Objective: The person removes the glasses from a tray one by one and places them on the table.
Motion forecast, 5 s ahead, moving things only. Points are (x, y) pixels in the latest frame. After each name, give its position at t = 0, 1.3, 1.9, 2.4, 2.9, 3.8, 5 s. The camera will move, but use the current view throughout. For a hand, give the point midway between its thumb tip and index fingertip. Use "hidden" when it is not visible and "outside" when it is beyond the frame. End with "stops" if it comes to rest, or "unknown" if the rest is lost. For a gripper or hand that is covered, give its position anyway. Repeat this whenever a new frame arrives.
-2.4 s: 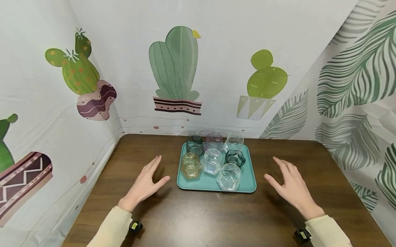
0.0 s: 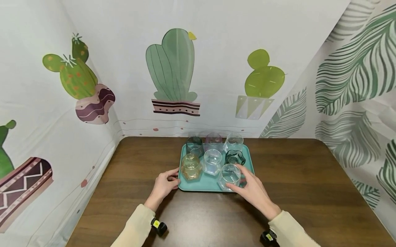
clear hexagonal glass with gold rim: (229, 177) (261, 172) (274, 164) (284, 157) (293, 152) (307, 146) (307, 146)
right hand: (231, 175) (264, 170) (279, 161) (289, 155) (299, 149) (315, 141) (316, 144)

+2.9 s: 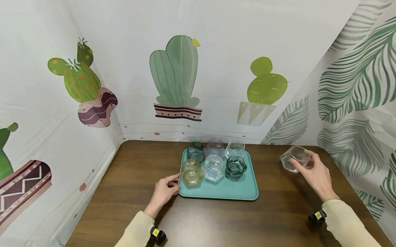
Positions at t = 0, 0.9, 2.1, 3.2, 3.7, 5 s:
clear hexagonal glass with gold rim: (295, 159) (309, 153) stops
right hand: (301, 156) (318, 148) (318, 151) (316, 163) (308, 167) (274, 174)

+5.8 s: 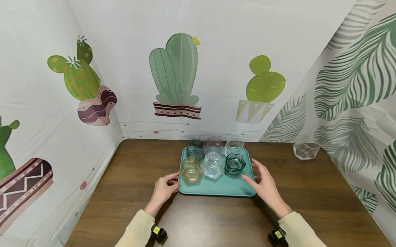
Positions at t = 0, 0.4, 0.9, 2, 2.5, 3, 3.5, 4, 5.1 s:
dark green faceted glass: (235, 165) (235, 165) (235, 165) (235, 166) (241, 170) (247, 170) (256, 166) (269, 161) (285, 150)
right hand: (249, 168) (242, 165) (238, 163) (236, 162) (241, 167) (248, 167) (258, 162) (271, 157) (289, 145)

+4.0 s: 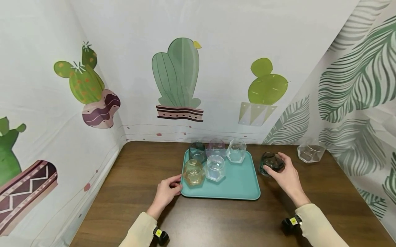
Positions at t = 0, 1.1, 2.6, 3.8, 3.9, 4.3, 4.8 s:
dark green faceted glass: (272, 164) (289, 153) stops
right hand: (274, 160) (292, 148) (294, 148) (297, 152) (296, 153) (287, 156) (270, 156)

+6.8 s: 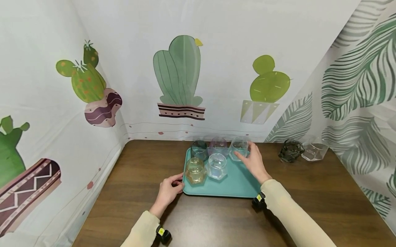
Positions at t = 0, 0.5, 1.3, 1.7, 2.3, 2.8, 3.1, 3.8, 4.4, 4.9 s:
clear hexagonal glass: (239, 150) (242, 151) (259, 149) (267, 149) (271, 150) stops
right hand: (243, 147) (245, 148) (265, 146) (273, 146) (277, 148) (277, 149) (278, 148) (280, 148) (282, 149) (268, 153)

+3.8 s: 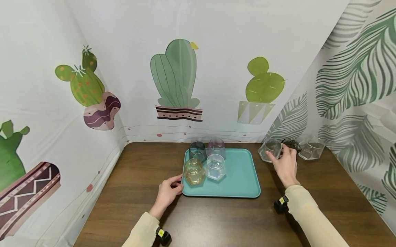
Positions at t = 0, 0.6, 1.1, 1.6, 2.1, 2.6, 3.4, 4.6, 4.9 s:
iridescent hexagonal glass: (215, 167) (215, 167) (215, 167) (215, 167) (215, 167) (216, 167) (219, 169) (247, 170) (255, 169)
right hand: (277, 148) (279, 149) (265, 152) (243, 159) (224, 166) (218, 165) (220, 166) (250, 167) (259, 166)

